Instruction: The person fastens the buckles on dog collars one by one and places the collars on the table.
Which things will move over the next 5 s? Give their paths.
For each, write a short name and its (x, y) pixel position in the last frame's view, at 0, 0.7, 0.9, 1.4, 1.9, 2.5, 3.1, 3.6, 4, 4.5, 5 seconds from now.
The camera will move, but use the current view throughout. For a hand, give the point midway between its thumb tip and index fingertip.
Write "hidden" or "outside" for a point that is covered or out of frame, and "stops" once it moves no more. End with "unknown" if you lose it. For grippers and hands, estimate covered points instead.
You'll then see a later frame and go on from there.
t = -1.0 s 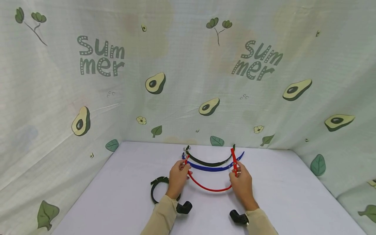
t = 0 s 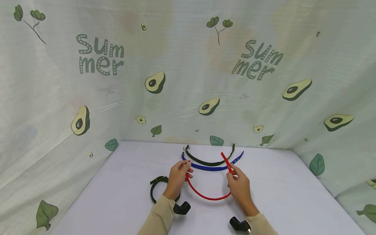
red dog collar: (213, 199) (214, 209) (215, 210) (215, 210) (215, 213) (215, 214) (215, 213) (216, 212) (216, 203) (217, 209) (217, 205)
left hand: (191, 164) (196, 170) (199, 170) (199, 166) (203, 168) (208, 170) (214, 177) (215, 175) (216, 176) (215, 173) (211, 170)
right hand: (232, 170) (231, 177) (231, 176) (222, 178) (219, 181) (218, 182) (216, 183) (216, 183) (216, 180) (219, 183) (220, 182)

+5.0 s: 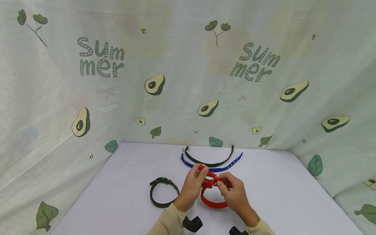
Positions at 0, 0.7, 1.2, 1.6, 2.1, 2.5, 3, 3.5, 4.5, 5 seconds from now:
red dog collar: (216, 205) (216, 203) (216, 203) (216, 202) (215, 207) (215, 209) (215, 211) stops
left hand: (210, 171) (219, 179) (219, 177) (220, 178) (217, 177) (217, 177) (218, 180) (219, 179) (217, 176) (213, 172)
right hand: (219, 183) (222, 174) (224, 170) (222, 169) (222, 172) (223, 176) (226, 179) (222, 178) (216, 176) (219, 176)

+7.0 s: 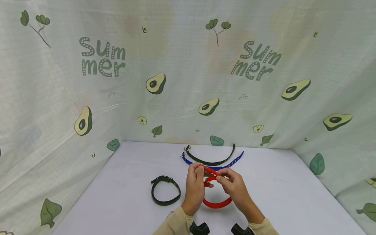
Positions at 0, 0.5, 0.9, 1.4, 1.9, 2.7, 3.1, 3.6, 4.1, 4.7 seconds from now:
red dog collar: (217, 206) (217, 204) (218, 203) (218, 205) (217, 206) (218, 204) (217, 204) (219, 204) (215, 199) (212, 196)
left hand: (205, 168) (210, 169) (219, 175) (221, 176) (221, 177) (216, 172) (217, 171) (219, 174) stops
right hand: (218, 178) (220, 176) (221, 173) (221, 171) (222, 170) (223, 173) (224, 174) (226, 173) (227, 168) (224, 172)

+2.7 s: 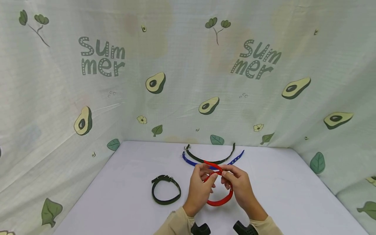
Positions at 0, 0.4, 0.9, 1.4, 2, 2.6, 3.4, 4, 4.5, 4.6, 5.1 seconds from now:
red dog collar: (218, 203) (218, 203) (219, 203) (215, 198) (213, 196) (213, 198) (213, 197) (213, 197) (212, 200) (211, 199) (211, 202)
left hand: (216, 171) (217, 170) (219, 174) (219, 174) (220, 175) (223, 178) (225, 180) (224, 179) (217, 172) (215, 171) (213, 171)
right hand: (223, 172) (224, 174) (226, 172) (227, 168) (224, 171) (230, 177) (232, 179) (228, 179) (221, 174) (220, 174) (218, 176)

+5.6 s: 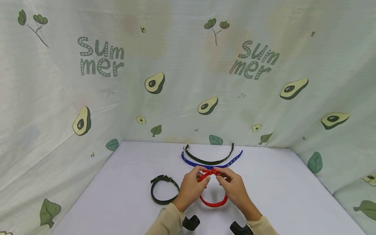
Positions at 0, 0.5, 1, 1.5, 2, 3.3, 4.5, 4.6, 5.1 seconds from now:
red dog collar: (213, 205) (211, 210) (202, 201) (200, 201) (200, 199) (198, 206) stops
left hand: (211, 176) (205, 180) (194, 176) (191, 178) (191, 181) (190, 185) (195, 176) (195, 174) (194, 169)
right hand: (217, 175) (214, 178) (213, 182) (211, 186) (212, 187) (211, 193) (229, 173) (231, 170) (232, 163)

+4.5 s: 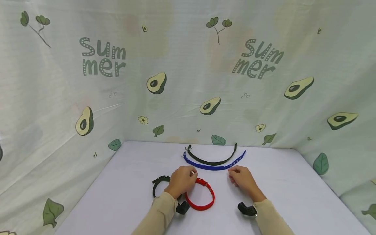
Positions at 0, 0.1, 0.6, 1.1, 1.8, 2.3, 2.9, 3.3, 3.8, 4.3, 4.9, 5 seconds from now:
blue dog collar: (213, 168) (213, 168) (213, 168) (213, 168) (214, 169) (213, 169) (215, 172) (216, 175) (217, 179) (218, 181) (219, 187) (220, 188)
left hand: (197, 177) (197, 175) (196, 170) (198, 165) (195, 166) (194, 167) (195, 165) (196, 165) (196, 170) (197, 171) stops
right hand: (232, 174) (234, 171) (235, 164) (233, 164) (233, 167) (234, 169) (237, 170) (237, 171) (239, 173) (244, 175) (250, 172) (250, 172)

